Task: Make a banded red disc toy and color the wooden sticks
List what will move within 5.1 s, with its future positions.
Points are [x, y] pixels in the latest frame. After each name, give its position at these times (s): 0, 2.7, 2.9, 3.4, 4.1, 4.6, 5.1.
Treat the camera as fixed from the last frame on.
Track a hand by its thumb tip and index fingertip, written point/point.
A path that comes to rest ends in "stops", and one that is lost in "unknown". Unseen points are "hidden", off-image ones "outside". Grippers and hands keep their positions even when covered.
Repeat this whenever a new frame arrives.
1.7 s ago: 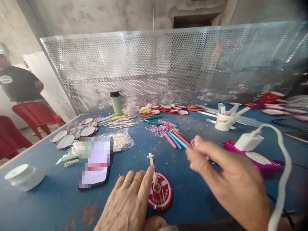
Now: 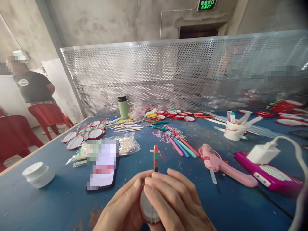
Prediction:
red disc toy with colored wooden stick: [151, 202] [161, 206] [158, 196] [163, 194] [163, 195] [153, 196] [153, 197]
left hand: [142, 180]/[155, 178] [146, 179]/[172, 187] [147, 175]/[169, 182] [155, 172]/[172, 180] [156, 166]/[160, 177] [160, 163]/[157, 171] [160, 166]/[154, 170]
right hand: [155, 203]/[144, 189] [177, 161]/[171, 157] [179, 172]/[173, 172] [171, 184]/[170, 196] [167, 181]/[167, 199] [157, 182]/[161, 201] [157, 185]/[160, 201]

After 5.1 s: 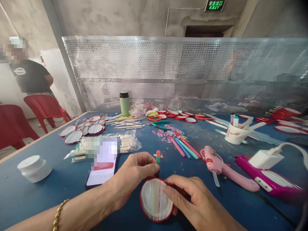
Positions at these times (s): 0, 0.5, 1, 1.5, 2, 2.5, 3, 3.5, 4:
red disc toy with colored wooden stick: [156, 198] [157, 200] [158, 199] [158, 200] [158, 199] [158, 198] [159, 188] [165, 174] [166, 179]
left hand: [164, 167]/[158, 170] [166, 168]/[159, 172] [168, 166]/[157, 174] [167, 166]/[157, 175] [167, 166]/[157, 175] [166, 165]/[157, 173] [163, 158]/[156, 165] [157, 158]/[158, 165] [162, 171]/[160, 181]
right hand: [161, 186]/[162, 202] [164, 158]/[161, 161] [164, 157]/[162, 162] [164, 157]/[162, 163] [165, 156]/[161, 159] [171, 156]/[168, 163] [164, 178]/[165, 189] [170, 162]/[170, 175] [171, 166]/[170, 180]

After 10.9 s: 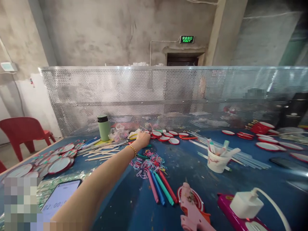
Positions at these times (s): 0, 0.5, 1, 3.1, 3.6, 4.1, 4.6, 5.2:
red-rimmed disc with white inside: hidden [153, 127] outside [119, 224] outside outside outside outside
small pink rubber band: hidden hidden hidden hidden [127, 175] [112, 204] [109, 211] [112, 218]
left hand: [150, 142]/[148, 137] [155, 133]/[152, 129] outside [109, 221]/[111, 227] [110, 218]/[113, 225] [109, 210]/[114, 206] [105, 214]/[105, 215] outside
right hand: [150, 224]/[148, 208] [140, 217]/[140, 203] unknown

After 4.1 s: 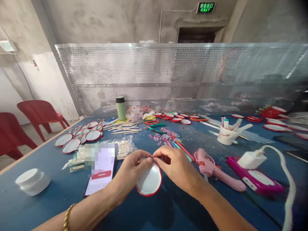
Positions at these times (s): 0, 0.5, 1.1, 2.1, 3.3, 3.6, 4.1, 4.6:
red-rimmed disc with white inside: [149, 179] [148, 179] [150, 203] [145, 157] [147, 150] [146, 149] [147, 151] [153, 162]
small pink rubber band: [152, 157] [153, 160] [160, 162] [144, 158] [146, 160] [146, 152] [147, 152] [151, 163]
left hand: [156, 157]/[152, 160] [157, 158]/[149, 163] [167, 181]/[157, 180] [138, 147]/[141, 147] [144, 148]/[146, 147] [143, 148]/[145, 146] [145, 148]/[146, 148] [151, 156]/[154, 155]
right hand: [155, 158]/[153, 162] [154, 162]/[154, 167] [161, 152]/[163, 157] [144, 159]/[144, 170] [146, 163]/[146, 162] [149, 160]/[147, 157] [150, 159]/[148, 154] [150, 156]/[151, 162]

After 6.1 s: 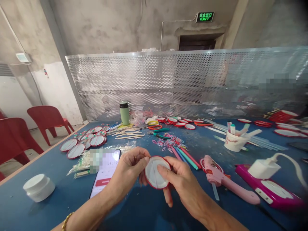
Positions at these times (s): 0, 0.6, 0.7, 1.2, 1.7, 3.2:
left hand: [154, 156]/[151, 160] [152, 156]/[149, 161] [152, 155]/[151, 157] [150, 162]/[152, 168] [150, 164]/[154, 168] [153, 157]/[152, 158]

